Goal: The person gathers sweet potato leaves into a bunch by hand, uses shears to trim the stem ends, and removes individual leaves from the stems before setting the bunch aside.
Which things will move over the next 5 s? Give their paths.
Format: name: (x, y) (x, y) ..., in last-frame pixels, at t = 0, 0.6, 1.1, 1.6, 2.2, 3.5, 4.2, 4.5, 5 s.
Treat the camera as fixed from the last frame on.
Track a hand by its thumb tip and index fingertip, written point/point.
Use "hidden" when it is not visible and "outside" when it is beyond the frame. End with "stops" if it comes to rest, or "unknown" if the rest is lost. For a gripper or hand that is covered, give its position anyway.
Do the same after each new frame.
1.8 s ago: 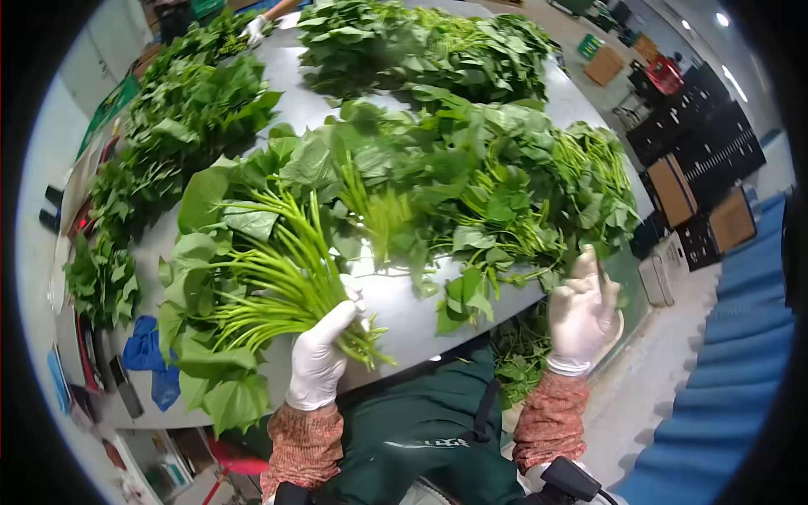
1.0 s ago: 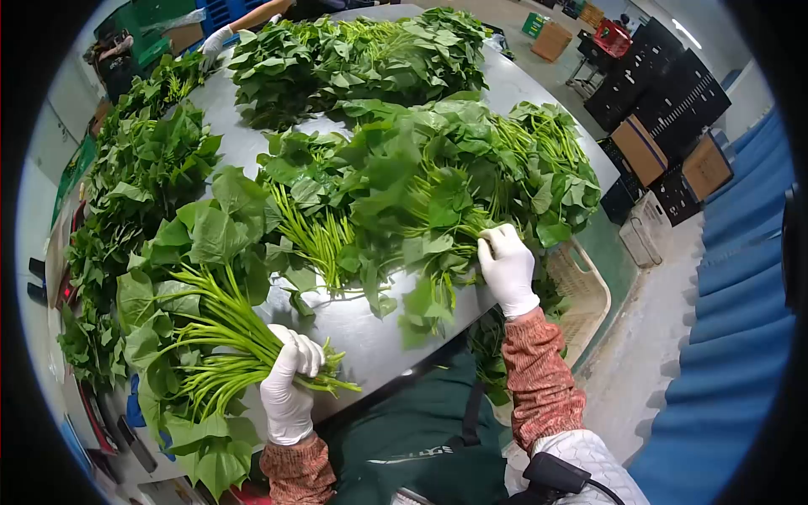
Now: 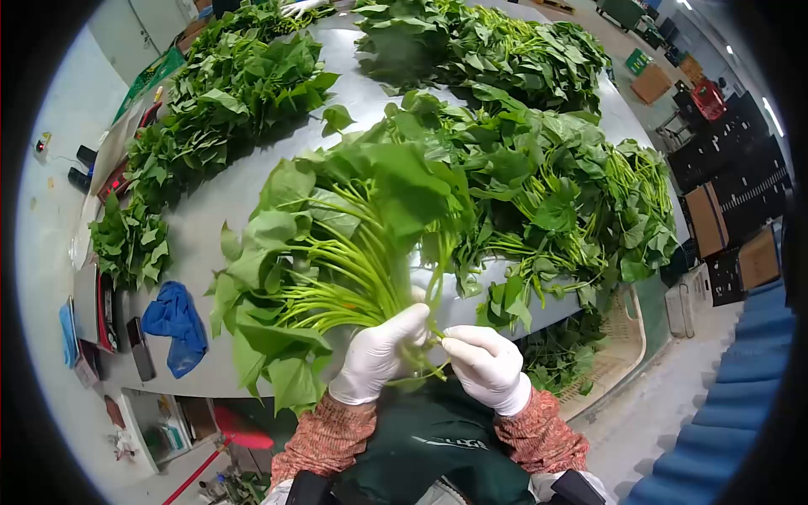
large bunch of sweet potato leaves: (335, 271) (361, 273) (319, 261) (361, 294) (381, 298) (333, 268) (295, 274) (310, 269) (336, 285)
left hand: (418, 307)/(423, 301) (445, 321)/(446, 331) (402, 294)/(414, 287) (462, 357)/(474, 337) (461, 370)/(460, 358) (422, 288)/(414, 311) (389, 284)/(391, 276) (396, 278)/(398, 274) (428, 298)/(425, 303)
right hand: (452, 352)/(445, 342) (445, 315)/(448, 308) (651, 296)/(627, 256) (472, 342)/(472, 344) (488, 341)/(486, 349) (551, 267)/(540, 273) (498, 311)/(502, 313) (564, 304)/(549, 268) (453, 314)/(454, 314)

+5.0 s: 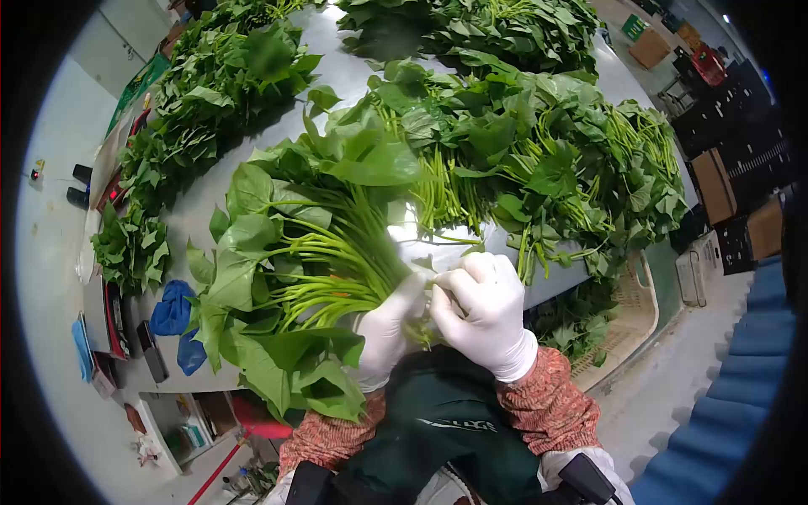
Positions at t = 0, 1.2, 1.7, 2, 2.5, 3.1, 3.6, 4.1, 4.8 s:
large bunch of sweet potato leaves: (322, 265) (294, 250) (350, 249) (314, 259) (339, 257) (306, 241) (297, 250) (286, 259) (285, 274)
sweet potato sprig: hidden hidden hidden hidden (573, 180) (562, 171) (570, 113) (576, 103) (394, 214)
left hand: (420, 272)/(416, 278) (393, 273)/(390, 281) (448, 281)/(443, 274) (425, 282)/(419, 272) (428, 273)/(424, 271) (397, 254)/(401, 270) (385, 254)/(391, 271) (378, 256)/(384, 272) (381, 265)/(386, 295)
right hand: (448, 287)/(448, 287) (461, 341)/(470, 332) (539, 343)/(555, 308) (489, 332)/(487, 304) (456, 337)/(448, 318) (561, 224)/(578, 192) (598, 196)/(602, 206) (626, 199)/(615, 205) (501, 278)/(493, 264)

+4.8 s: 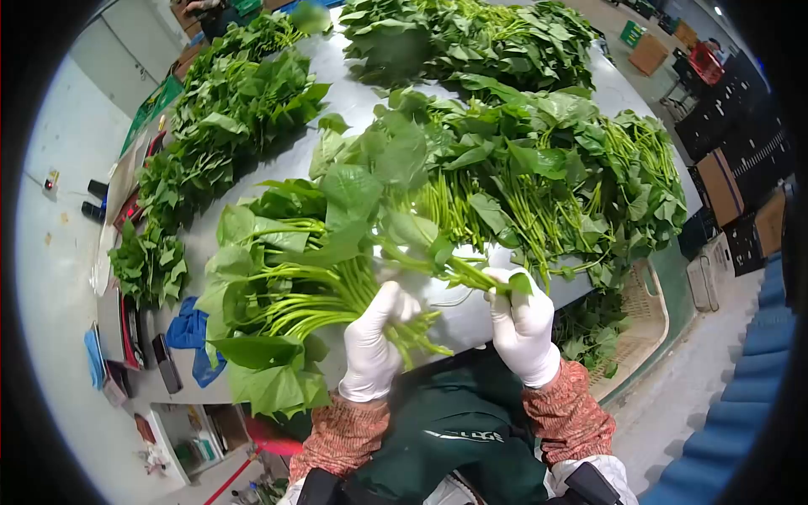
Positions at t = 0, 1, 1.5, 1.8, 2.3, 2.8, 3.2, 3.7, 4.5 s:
large bunch of sweet potato leaves: (300, 288) (296, 291) (259, 290) (286, 273) (266, 281) (268, 285) (290, 284) (259, 284) (322, 281)
sweet potato sprig: (398, 234) (357, 258) hidden hidden hidden hidden hidden hidden hidden
left hand: (388, 280)/(392, 307) (389, 291)/(382, 289) (326, 267)/(331, 291) (382, 283)/(383, 294) (351, 273)/(349, 299) (360, 285)/(358, 295) (383, 292)/(376, 295) (343, 276)/(345, 295) (399, 287)/(410, 286)
right hand: (499, 290)/(491, 277) (475, 306)/(481, 266) (637, 275)/(602, 252) (452, 330)/(442, 297) (588, 274)/(567, 270) (479, 327)/(478, 317) (481, 338)/(486, 330) (550, 323)/(553, 316) (487, 297)/(484, 287)

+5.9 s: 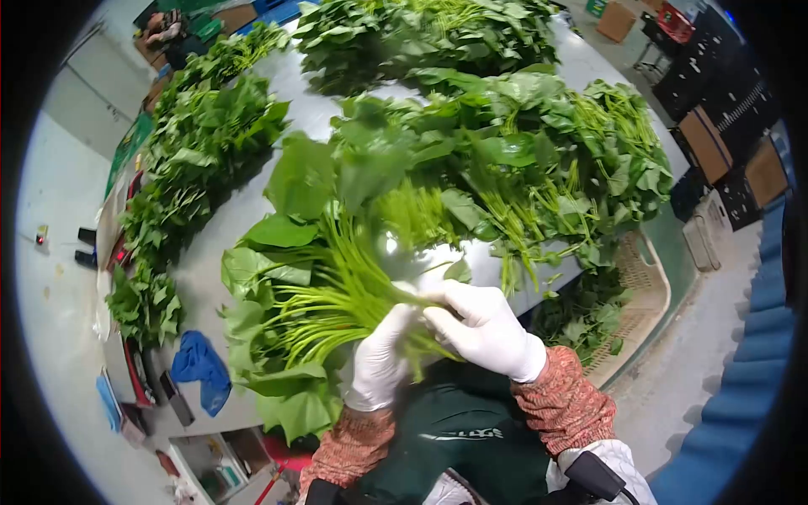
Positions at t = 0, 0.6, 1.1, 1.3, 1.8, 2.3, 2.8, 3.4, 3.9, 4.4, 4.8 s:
large bunch of sweet potato leaves: (316, 303) (285, 305) (288, 300) (294, 299) (291, 293) (269, 294) (262, 300) (263, 313) (272, 315) (267, 312) (238, 312)
sweet potato sprig: hidden hidden (504, 177) (503, 175) (492, 150) (477, 113) (453, 66) (369, 132) (331, 255) (295, 257) hidden
left hand: (405, 307)/(407, 292) (358, 296)/(362, 292) (369, 306)/(377, 297) (375, 308)/(377, 295) (368, 303)/(363, 291) (351, 302)/(349, 291) (341, 305)/(339, 296) (340, 305)/(340, 289) (360, 316)/(358, 298) (339, 298)/(341, 288) (298, 296)/(306, 291)
right hand: (433, 312)/(420, 296) (625, 245)/(575, 207) (521, 234)/(536, 230) (537, 225)/(538, 221) (531, 194)/(529, 195) (511, 211)/(502, 193) (505, 177)/(500, 162) (432, 274)/(424, 246) (418, 301)/(416, 289) (398, 281)/(425, 265) (456, 238)/(468, 239)

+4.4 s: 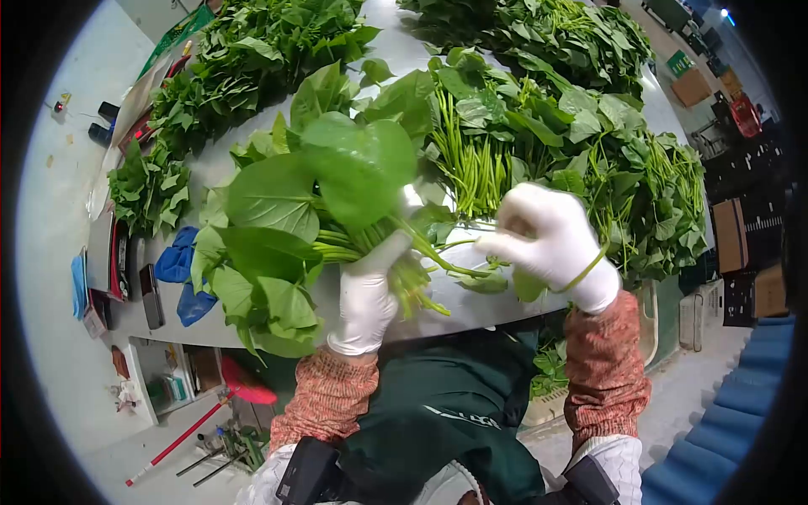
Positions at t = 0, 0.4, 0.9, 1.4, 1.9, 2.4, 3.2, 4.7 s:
large bunch of sweet potato leaves: (309, 227) (274, 216) (304, 221) (332, 217) (354, 228) (352, 222) (348, 216) (342, 193)
left hand: (400, 236)/(403, 227) (353, 219)/(363, 217) (388, 234)/(400, 224) (404, 244)/(420, 237) (436, 273)/(436, 242) (430, 259)/(441, 251) (419, 247)/(428, 239) (405, 236)/(409, 231)
right hand: (484, 238)/(511, 232) (530, 218)/(539, 224) (452, 262)/(445, 255) (469, 253)/(474, 260) (455, 266)/(465, 266) (511, 238)/(514, 237) (486, 296)/(493, 284) (610, 298)/(609, 289)

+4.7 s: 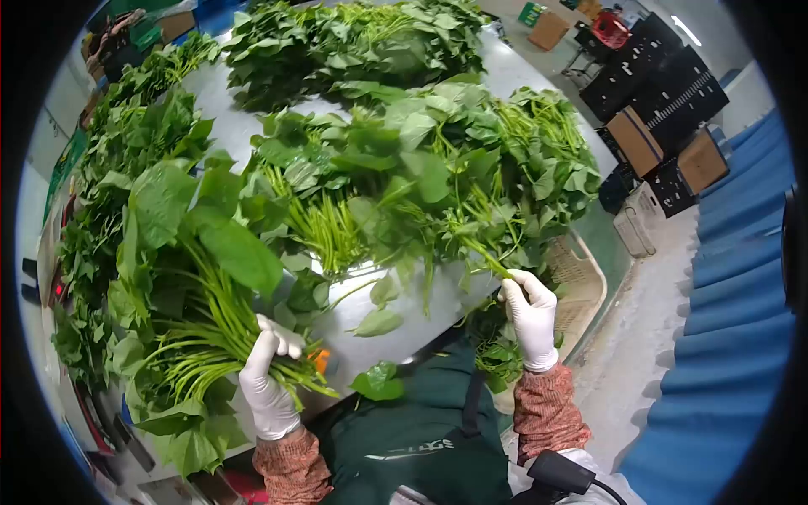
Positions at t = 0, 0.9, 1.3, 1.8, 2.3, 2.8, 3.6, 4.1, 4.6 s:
large bunch of sweet potato leaves: (202, 316) (249, 300) (271, 301) (266, 313) (263, 314) (241, 309) (202, 327) (176, 352) (177, 359)
sweet potato sprig: (436, 215) (459, 171) (292, 286) hidden hidden hidden hidden hidden hidden
left hand: (265, 329)/(270, 321) (308, 328)/(311, 326) (339, 342)/(336, 332) (331, 340)/(343, 335) (344, 359)/(346, 340) (298, 330)/(310, 322) (257, 325)/(270, 320) (218, 335)/(230, 326) (216, 335)/(230, 339)
right hand: (505, 284)/(501, 276) (470, 276)/(473, 257) (365, 346)/(362, 329) (374, 368)/(374, 356) (328, 343)/(332, 325) (436, 301)/(434, 312) (361, 353)/(351, 347) (347, 256)/(341, 223) (369, 243)/(357, 225)

